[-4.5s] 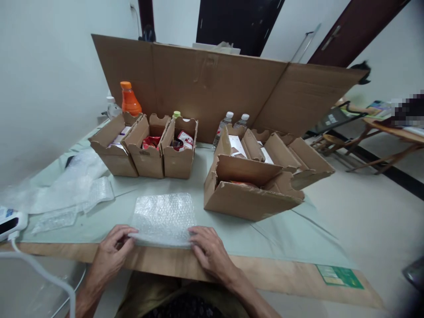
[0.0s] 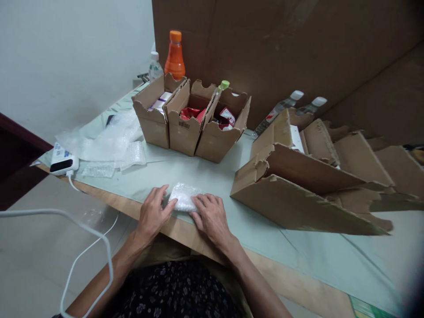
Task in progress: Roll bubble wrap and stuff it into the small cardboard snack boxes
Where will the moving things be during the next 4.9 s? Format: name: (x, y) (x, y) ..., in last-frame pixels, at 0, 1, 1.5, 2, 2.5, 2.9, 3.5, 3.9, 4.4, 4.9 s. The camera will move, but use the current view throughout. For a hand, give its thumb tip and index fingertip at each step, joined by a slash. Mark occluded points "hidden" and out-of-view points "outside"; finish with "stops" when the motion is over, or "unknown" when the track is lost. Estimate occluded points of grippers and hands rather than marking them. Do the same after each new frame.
wide bubble wrap sheet: (184, 198) (291, 246) (376, 192) (313, 180) (274, 173) (262, 186) (229, 185) (224, 184) (213, 188) (212, 184)
cardboard box with rice cracker bag: (305, 193) (305, 193) (311, 200) (309, 203) (309, 199) (297, 212) (264, 219) (256, 214) (247, 193) (244, 179)
left hand: (173, 200)/(170, 189) (267, 248)/(253, 196) (275, 202)/(290, 203) (272, 205)/(293, 207) (255, 198)/(245, 166) (253, 213)/(242, 189) (225, 217)/(219, 196) (210, 216)/(204, 201) (206, 237)/(194, 209) (213, 239)/(208, 210)
right hand: (191, 211)/(189, 199) (312, 266)/(314, 253) (404, 207)/(390, 197) (264, 174)/(266, 178) (416, 271)/(419, 255) (316, 243)/(330, 227) (283, 260)/(290, 242) (275, 262)/(291, 240) (278, 202)/(284, 186) (259, 183)/(271, 164)

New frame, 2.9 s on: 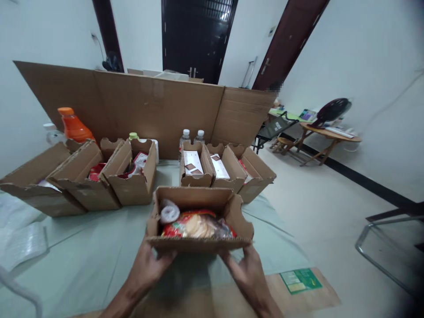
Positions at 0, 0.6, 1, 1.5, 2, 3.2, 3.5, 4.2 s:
wide bubble wrap sheet: (169, 212) (136, 227) (138, 226) (126, 237) (123, 233) (149, 213) (157, 186) hidden
cardboard box with rice cracker bag: (197, 223) (167, 247) (166, 244) (151, 228) (141, 217) (157, 199) (162, 178) (165, 161)
left hand: (168, 244)/(161, 221) (134, 268)/(134, 242) (128, 274)/(127, 255) (127, 307)/(112, 275) (133, 305)/(122, 267) (169, 282)/(164, 247) (173, 233)/(170, 211) (121, 260)/(126, 245)
right hand: (217, 243)/(222, 222) (197, 280)/(202, 255) (199, 285)/(206, 250) (188, 219)/(190, 202) (171, 208)/(174, 188) (178, 212)/(174, 196) (183, 209)/(178, 200) (155, 199)/(150, 189)

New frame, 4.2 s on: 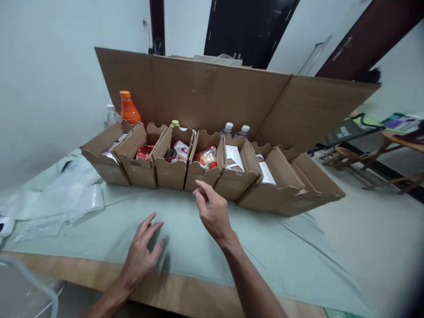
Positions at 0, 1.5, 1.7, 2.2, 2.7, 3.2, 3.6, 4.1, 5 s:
cardboard box with maroon pouch: (174, 159) (211, 223) (222, 207) (223, 203) (223, 204) (225, 208) (228, 202) (228, 203) (231, 196)
maroon and white snack pouch: (180, 150) (211, 214) (220, 200) (222, 200) (216, 193) (215, 195) (230, 195) stops
left hand: (158, 238)/(163, 226) (174, 232)/(169, 211) (183, 225)/(178, 204) (187, 222)/(184, 207) (185, 223)/(184, 216) (186, 223)/(188, 215) (186, 222)/(186, 216) (187, 225)/(186, 210) (124, 247)/(132, 235)
right hand: (198, 192)/(194, 181) (231, 254)/(233, 235) (243, 237)/(243, 223) (256, 233)/(253, 226) (229, 196)/(224, 199) (229, 191)/(228, 196) (275, 192)/(270, 188) (252, 226)/(250, 229) (102, 215)/(93, 206)

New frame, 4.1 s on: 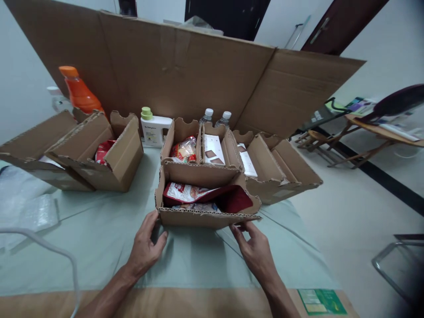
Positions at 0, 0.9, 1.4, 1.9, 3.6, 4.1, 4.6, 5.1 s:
short bubble wrap piece: (38, 213) (38, 213) (99, 206) (71, 276) outside outside stops
long bubble wrap strip: outside outside outside outside (76, 238) (116, 257) (147, 275) (143, 271)
left hand: (163, 229)/(161, 212) (81, 271)/(90, 255) (72, 271)/(77, 254) outside/(24, 262) outside outside (100, 258)/(105, 237) (120, 239)/(128, 218)
right hand: (231, 223)/(230, 224) (48, 236)/(32, 226) (85, 211)/(90, 214) (34, 250)/(45, 252) (57, 240)/(72, 236) (119, 270)/(124, 261) outside/(153, 307) outside

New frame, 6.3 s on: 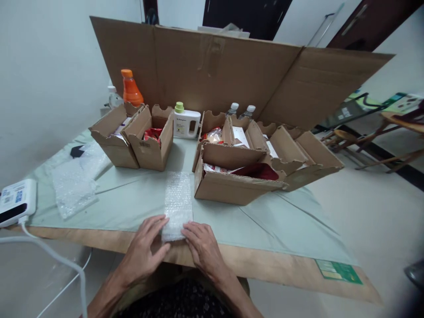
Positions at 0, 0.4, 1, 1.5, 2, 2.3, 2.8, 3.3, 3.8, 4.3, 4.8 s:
cardboard box with maroon pouch: (237, 177) (237, 177) (237, 177) (237, 177) (237, 177) (237, 177) (237, 177) (239, 183) (237, 187) (236, 182) (232, 178)
long bubble wrap strip: (178, 208) (176, 209) (175, 215) (175, 221) (179, 214) (174, 231) (209, 233) (284, 176) (229, 190) (217, 191) (229, 183)
left hand: (165, 239)/(170, 218) (163, 230)/(167, 219) (164, 229)/(168, 218) (164, 235)/(169, 218) (159, 225)/(154, 213) (171, 232)/(170, 223) (193, 235)/(194, 223) (211, 190)/(220, 184) (209, 196)/(219, 190) (211, 195)/(220, 190) (215, 186)/(199, 165)
right hand: (188, 238)/(177, 233) (193, 235)/(187, 225) (187, 232)/(181, 223) (185, 234)/(179, 227) (185, 223)/(180, 214) (181, 240)/(176, 235) (224, 234)/(223, 232) (302, 166)/(295, 164) (243, 179)/(242, 184) (236, 183)/(239, 185) (262, 194)/(261, 191)

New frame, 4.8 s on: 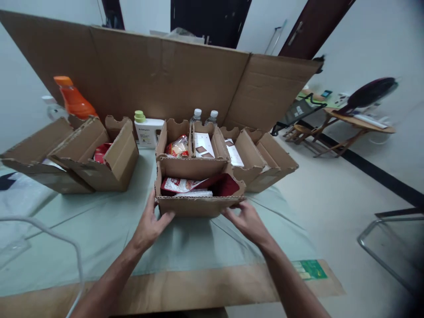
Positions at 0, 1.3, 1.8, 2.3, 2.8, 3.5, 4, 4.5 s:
cardboard box with maroon pouch: (199, 188) (112, 219) (108, 205) (131, 176) (140, 151) stops
maroon and white snack pouch: (197, 185) (119, 217) (117, 203) (135, 173) (145, 142) stops
long bubble wrap strip: (196, 193) (141, 211) (136, 199) (150, 174) (155, 148) stops
cardboard box with red snack packets: (99, 155) (99, 155) (99, 155) (99, 155) (99, 155) (100, 154) (97, 228) (148, 236)
right hand: (223, 206)/(224, 201) (151, 194)/(156, 171) (146, 189)/(146, 172) (160, 194)/(157, 186) (154, 196)/(149, 195) (101, 171)/(100, 149) (143, 241)/(132, 243) (178, 266)/(186, 231)

